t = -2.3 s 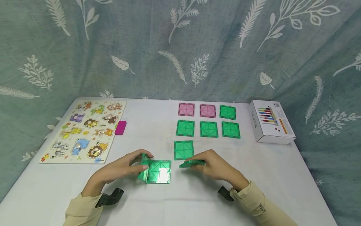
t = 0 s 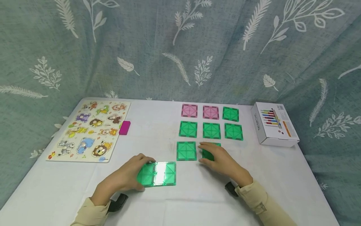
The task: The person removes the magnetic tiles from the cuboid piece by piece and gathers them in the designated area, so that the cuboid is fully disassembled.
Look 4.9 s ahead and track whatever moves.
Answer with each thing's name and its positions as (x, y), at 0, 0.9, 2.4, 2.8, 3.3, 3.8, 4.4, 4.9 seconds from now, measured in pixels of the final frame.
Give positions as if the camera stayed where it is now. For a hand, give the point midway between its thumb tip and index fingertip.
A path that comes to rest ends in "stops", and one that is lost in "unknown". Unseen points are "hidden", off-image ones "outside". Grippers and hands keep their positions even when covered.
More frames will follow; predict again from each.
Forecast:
green square magnetic tile: (146, 175) (156, 174) (170, 174) (178, 178) (180, 177) stops
green square magnetic tile: (165, 173) (175, 174) (215, 161) (236, 152) stops
left hand: (144, 175) (154, 173) (168, 173) (174, 176) (177, 177) stops
right hand: (192, 153) (167, 174) (204, 160) (225, 151) (226, 154) stops

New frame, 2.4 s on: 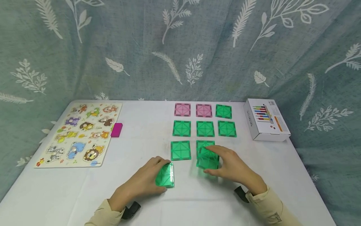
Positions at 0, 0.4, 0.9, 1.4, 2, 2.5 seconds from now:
green square magnetic tile: (165, 175) (172, 178) (174, 177) stops
green square magnetic tile: (208, 159) (229, 150) stops
left hand: (162, 174) (169, 177) (171, 177) stops
right hand: (198, 159) (219, 149) (220, 151) stops

